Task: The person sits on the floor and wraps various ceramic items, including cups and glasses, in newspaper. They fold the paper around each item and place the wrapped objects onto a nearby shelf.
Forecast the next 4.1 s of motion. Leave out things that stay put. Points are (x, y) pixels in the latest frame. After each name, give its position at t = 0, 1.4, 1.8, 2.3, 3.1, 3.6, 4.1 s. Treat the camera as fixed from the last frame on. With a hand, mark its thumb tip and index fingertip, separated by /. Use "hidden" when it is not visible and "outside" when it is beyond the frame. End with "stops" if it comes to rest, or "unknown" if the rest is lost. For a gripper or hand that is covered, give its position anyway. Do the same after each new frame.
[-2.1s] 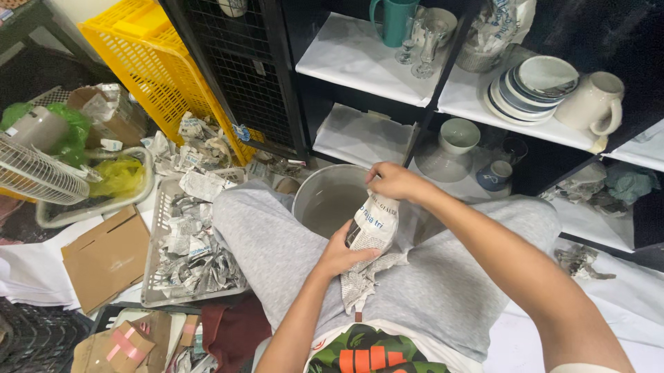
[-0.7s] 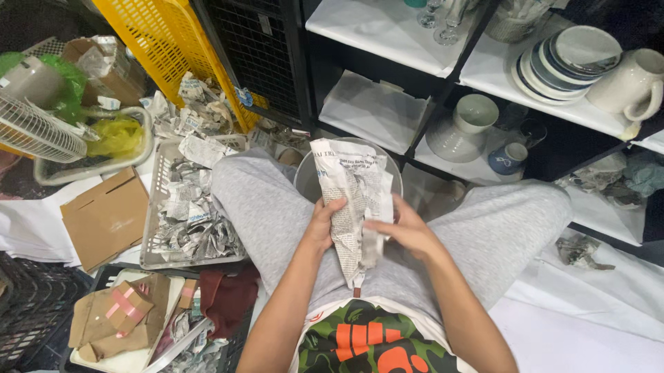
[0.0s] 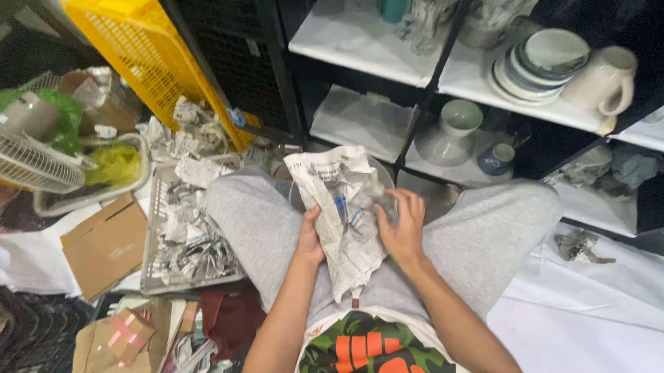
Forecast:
newspaper sheet: (342, 216) (353, 200) (327, 182) (330, 187) (334, 191) (321, 196) (329, 188)
clear drinking glass with blue print: (354, 205) (370, 94) (358, 18) (343, 8) (326, 1) outside outside
left hand: (316, 206)/(333, 201) (333, 206)/(335, 193) (333, 212)/(334, 192) (338, 214)/(338, 197) (344, 220)/(344, 204) (338, 218)/(331, 198) (346, 218)/(341, 198)
right hand: (376, 211)/(385, 193) (350, 115)/(380, 86) (337, 42)/(371, 18) (332, 33)/(358, 19) (315, 20)/outside (309, 154)/(308, 137) (344, 232)/(376, 186)

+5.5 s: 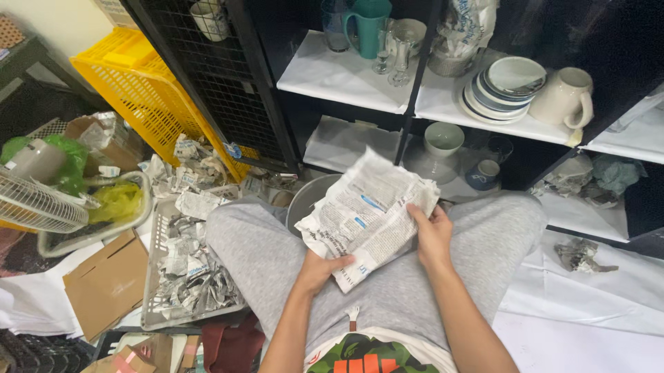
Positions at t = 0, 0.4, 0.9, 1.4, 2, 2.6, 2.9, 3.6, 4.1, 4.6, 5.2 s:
newspaper sheet: (365, 216) (368, 241) (362, 237) (362, 239) (361, 221) (365, 222) (361, 232) (352, 221) (330, 227) (337, 231) (357, 229)
left hand: (351, 260)/(343, 231) (337, 262)/(336, 244) (325, 257)/(326, 248) (313, 253)/(315, 244) (307, 246)/(295, 216) (324, 271)/(321, 234) (319, 253)/(320, 248) (296, 232)/(288, 222) (331, 228)/(336, 217) (338, 231)/(337, 222) (352, 252)/(349, 218)
right hand: (411, 206)/(417, 196) (406, 234)/(408, 204) (407, 252)/(400, 235) (407, 248)/(402, 241) (408, 232)/(406, 224) (412, 228)/(409, 225) (410, 246)/(406, 232) (393, 229)/(396, 218) (371, 237)/(377, 222) (370, 236)/(381, 194) (369, 235)/(365, 221)

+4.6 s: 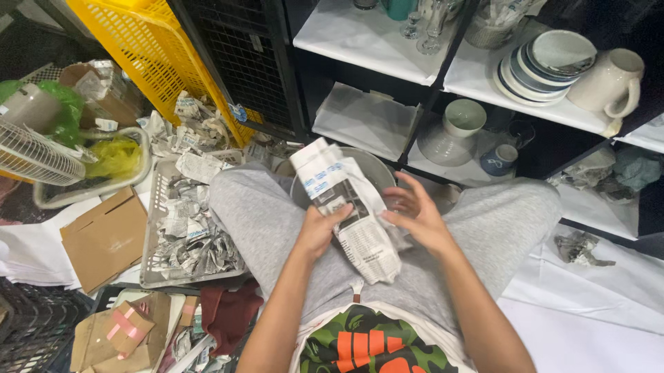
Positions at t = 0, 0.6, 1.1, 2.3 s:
newspaper sheet: (348, 209) (370, 209) (372, 215) (368, 228)
left hand: (349, 209)/(348, 199) (365, 232)/(363, 196) (355, 225)/(356, 208) (358, 225)/(360, 214)
right hand: (384, 216)/(398, 173) (382, 216)/(379, 200) (382, 221)/(383, 208) (390, 231)/(374, 223)

